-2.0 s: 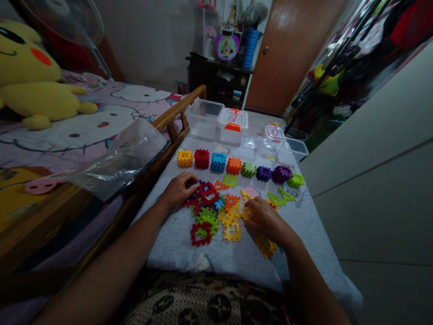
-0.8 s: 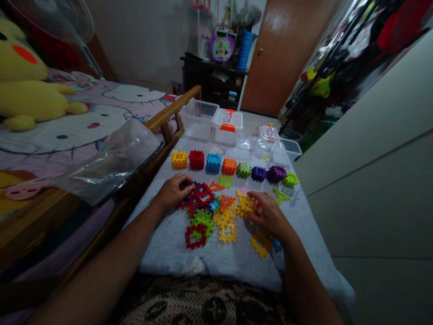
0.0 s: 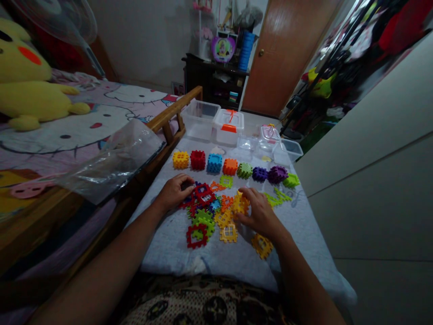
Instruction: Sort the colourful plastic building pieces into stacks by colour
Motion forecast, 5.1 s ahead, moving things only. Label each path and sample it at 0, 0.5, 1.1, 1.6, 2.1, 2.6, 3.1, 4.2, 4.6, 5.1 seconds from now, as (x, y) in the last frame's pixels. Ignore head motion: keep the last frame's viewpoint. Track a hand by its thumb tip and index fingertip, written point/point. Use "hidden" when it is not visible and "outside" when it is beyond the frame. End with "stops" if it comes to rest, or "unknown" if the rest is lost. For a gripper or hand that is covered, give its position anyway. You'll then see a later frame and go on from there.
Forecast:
yellow square building piece: (240, 204) (233, 204) (234, 204) (234, 204) (209, 183) (179, 153) (180, 156) (182, 157) (183, 157) (179, 156)
left hand: (195, 187)/(194, 186) (218, 203)/(224, 189) (228, 210)/(233, 197) (228, 210)/(233, 198) (207, 192)/(210, 178) (177, 160)/(179, 150) (179, 166)/(183, 151) (184, 167)/(187, 154) (184, 168)/(189, 152) (205, 223)/(214, 197)
right hand: (238, 212)/(236, 192) (234, 211)/(233, 187) (234, 212)/(234, 186) (239, 211)/(236, 185) (246, 202)/(249, 180) (246, 201)/(248, 183) (246, 201)/(246, 183) (247, 203)/(245, 185) (247, 203)/(244, 185) (239, 208)/(233, 203)

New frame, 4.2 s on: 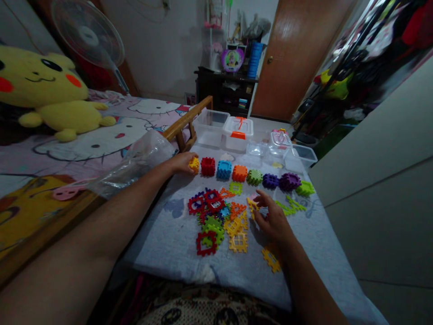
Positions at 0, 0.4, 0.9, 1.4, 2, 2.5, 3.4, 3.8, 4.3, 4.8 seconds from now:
yellow patterned square piece: (235, 225) (235, 225) (235, 225) (237, 221) (246, 209) (249, 209) (241, 213) (250, 208) stops
lime green square piece: (235, 188) (235, 188) (235, 188) (235, 188) (235, 188) (235, 188) (235, 188) (235, 188) (236, 198) (235, 197)
orange triangle piece: (237, 209) (237, 209) (237, 209) (239, 213) hidden hidden hidden hidden (245, 211) (245, 211)
left hand: (195, 174)/(198, 160) (195, 174)/(200, 158) (215, 230)/(223, 204) (214, 245)/(226, 219) (213, 237)/(217, 214) (214, 234)/(219, 214) (217, 224)/(220, 206) (236, 197)/(240, 193) (235, 210)/(233, 207) (230, 252)/(236, 236)
right hand: (257, 211)/(255, 192) (257, 211)/(254, 192) (248, 216)/(242, 211) (236, 226)/(233, 211) (251, 206)/(248, 196) (252, 207)/(249, 197) (245, 222)/(239, 205) (254, 217)/(248, 197) (258, 216)/(252, 196) (251, 215)/(250, 198)

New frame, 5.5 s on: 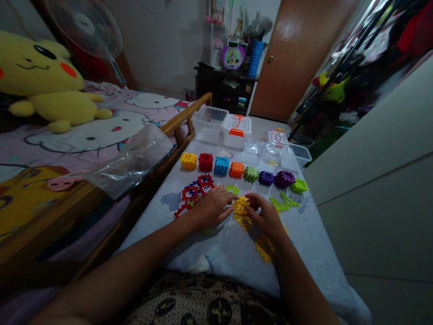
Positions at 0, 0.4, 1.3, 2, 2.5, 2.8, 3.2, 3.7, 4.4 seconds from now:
yellow window-grid square piece: (241, 206) (244, 204) (244, 205) (244, 207) (243, 207) (240, 205) (241, 204) (239, 205) (187, 154)
yellow patterned square piece: (243, 209) (245, 207) (245, 208) (244, 209) (243, 209) (241, 207) (241, 207) (239, 206) (187, 157)
left hand: (233, 208)/(237, 202) (226, 201)/(229, 196) (234, 209)/(239, 198) (238, 212)/(241, 200) (237, 212)/(243, 197) (237, 210)/(240, 198) (235, 211)/(241, 198) (240, 212)/(241, 197) (187, 161)/(187, 149)
right hand: (248, 208)/(244, 199) (252, 201)/(248, 194) (244, 211)/(245, 194) (242, 212)/(244, 189) (241, 213)/(244, 190) (243, 213)/(245, 189) (244, 212)/(244, 189) (245, 211)/(244, 190) (246, 208)/(246, 191)

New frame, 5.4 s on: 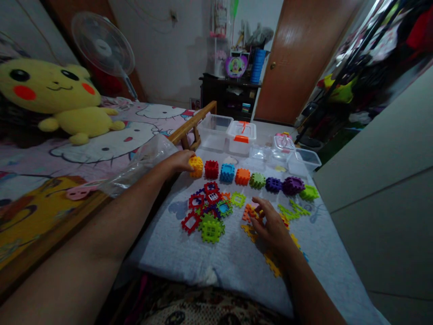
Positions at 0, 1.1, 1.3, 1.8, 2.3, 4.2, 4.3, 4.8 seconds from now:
red window square piece: (213, 196) (213, 196) (213, 196) (213, 196) (221, 203) (251, 210) (252, 212) (244, 214)
left hand: (192, 170)/(195, 160) (195, 176)/(199, 157) (195, 172)/(199, 150) (218, 206)/(215, 188) (223, 212)/(228, 202) (234, 209)/(236, 210) (237, 206)/(241, 206) (245, 204)/(248, 202)
right hand: (254, 217)/(252, 199) (258, 214)/(257, 198) (264, 210)/(262, 197) (260, 212)/(255, 204) (258, 212)/(253, 206) (251, 218)/(249, 199) (246, 220)/(250, 196) (243, 222)/(241, 202)

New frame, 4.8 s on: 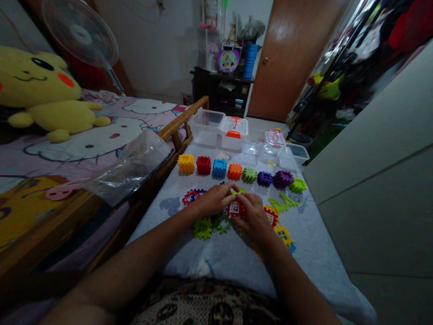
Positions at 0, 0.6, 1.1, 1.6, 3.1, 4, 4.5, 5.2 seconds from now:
red window square piece: (235, 208) (242, 203) (243, 203) (242, 203) (233, 204) (211, 156) (203, 159) (203, 159)
left hand: (237, 198)/(240, 196) (220, 194)/(223, 189) (226, 199)/(229, 197) (238, 213)/(243, 199) (227, 213)/(236, 198) (205, 190)/(206, 184) (202, 191)/(204, 184) (202, 194)/(206, 189)
right hand: (235, 215)/(233, 196) (243, 209)/(243, 195) (246, 209)/(244, 193) (243, 209)/(242, 191) (238, 213)/(233, 198) (212, 165)/(214, 153) (204, 167)/(207, 156) (245, 200)/(240, 193)

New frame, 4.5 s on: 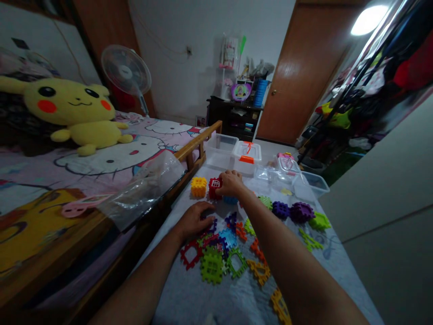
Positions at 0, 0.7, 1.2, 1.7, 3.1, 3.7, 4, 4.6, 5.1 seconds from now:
lime green square piece: (250, 227) (251, 226) (257, 223) (254, 234) (320, 216) stops
left hand: (213, 219)/(215, 211) (213, 222)/(217, 217) (212, 218)/(215, 214) (213, 218)/(215, 214) (214, 218)/(214, 214) (214, 217)/(213, 213) (212, 215)/(213, 212) (212, 282)/(225, 242) (220, 267)/(230, 246)
right hand: (216, 191)/(220, 180) (260, 235)/(253, 225) (264, 225)/(261, 226) (255, 243)/(253, 226) (320, 223)/(314, 209) (302, 247)/(297, 235) (298, 244)/(291, 234) stops

